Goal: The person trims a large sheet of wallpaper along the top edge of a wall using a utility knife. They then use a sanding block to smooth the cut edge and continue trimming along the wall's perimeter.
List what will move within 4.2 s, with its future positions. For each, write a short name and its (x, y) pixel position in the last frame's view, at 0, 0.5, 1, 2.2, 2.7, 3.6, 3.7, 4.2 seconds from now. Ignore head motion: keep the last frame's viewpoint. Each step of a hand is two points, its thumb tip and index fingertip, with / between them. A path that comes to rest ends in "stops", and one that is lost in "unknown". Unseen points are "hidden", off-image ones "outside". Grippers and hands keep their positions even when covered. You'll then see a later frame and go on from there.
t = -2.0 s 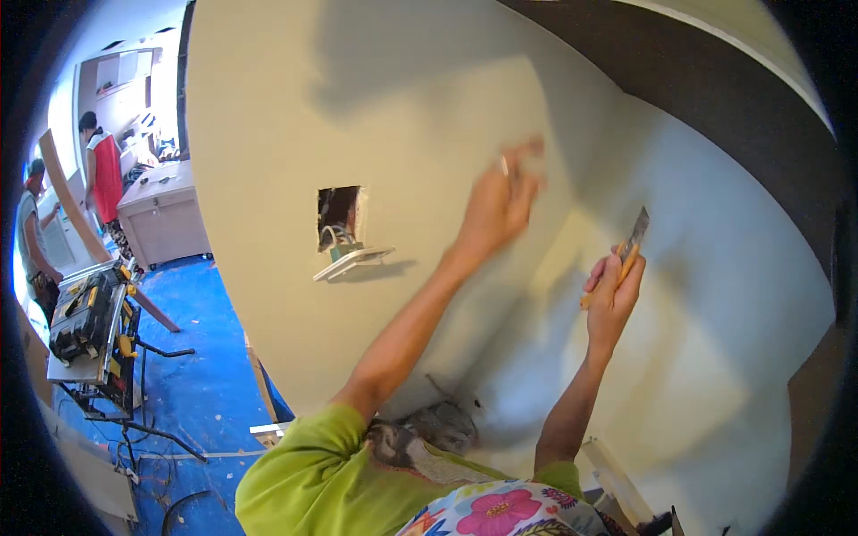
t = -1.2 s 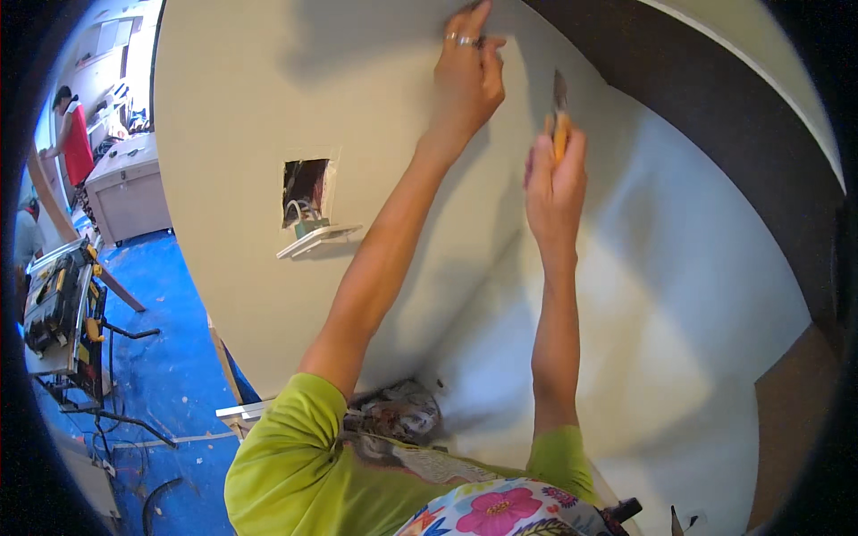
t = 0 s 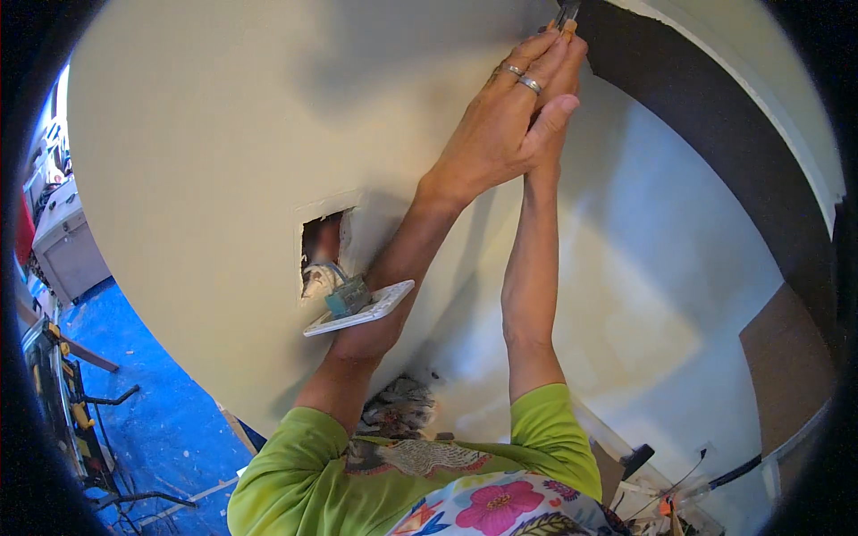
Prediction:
orange utility knife: (567, 27) (566, 22) (554, 20) (559, 24) (555, 39) (535, 25) (525, 24) (537, 96)
left hand: (575, 108)/(565, 42) (582, 106)/(571, 36) (587, 92)/(571, 15) (585, 91)/(575, 18) (548, 86)/(552, 47) (538, 6)/outside outside outside
right hand: (532, 73)/(546, 60) (536, 83)/(552, 73) (533, 83)/(550, 75) (531, 52)/(552, 47) (536, 38)/(534, 34) (519, 32)/(531, 14) (501, 39)/(519, 20) (533, 103)/(527, 85)

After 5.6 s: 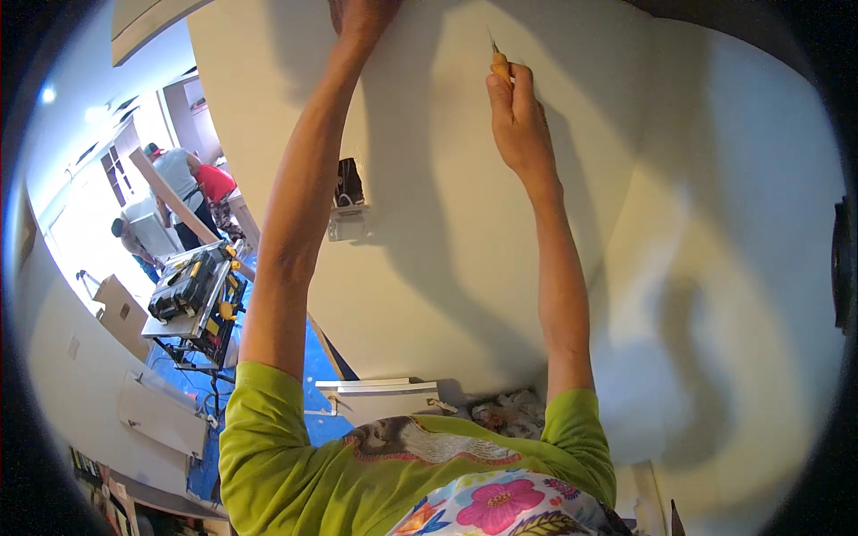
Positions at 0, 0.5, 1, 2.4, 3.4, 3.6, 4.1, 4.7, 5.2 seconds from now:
orange utility knife: (500, 67) (521, 128) (519, 207) outside outside outside outside outside (510, 0)
left hand: outside outside outside (286, 215)/(266, 191) stops
right hand: (492, 74)/(499, 73) (516, 136)/(515, 138) (513, 212)/(510, 211) (473, 8)/(498, 2) outside outside/(517, 1) (502, 0)/(523, 3) outside outside/(518, 1)

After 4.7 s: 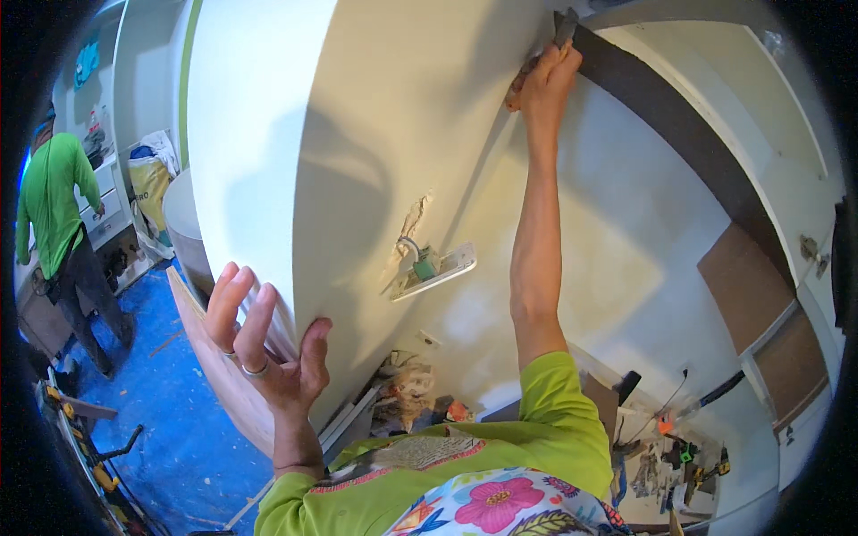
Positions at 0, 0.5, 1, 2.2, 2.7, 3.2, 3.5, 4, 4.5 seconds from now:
orange utility knife: (559, 48) (543, 51) (527, 157) (520, 280) (513, 279) (505, 280) stops
left hand: (318, 318)/(259, 283) (319, 315)/(259, 283) (309, 309)/(260, 282) outside (490, 1)/outside (507, 27)/(511, 5) (543, 46)/(567, 19) (528, 38)/(521, 1) (550, 47)/(578, 11)
right hand: (549, 46)/(549, 52) (546, 46)/(543, 53) (527, 147)/(521, 150) (525, 271)/(516, 276) (517, 269)/(506, 273) (508, 272)/(499, 279) stops

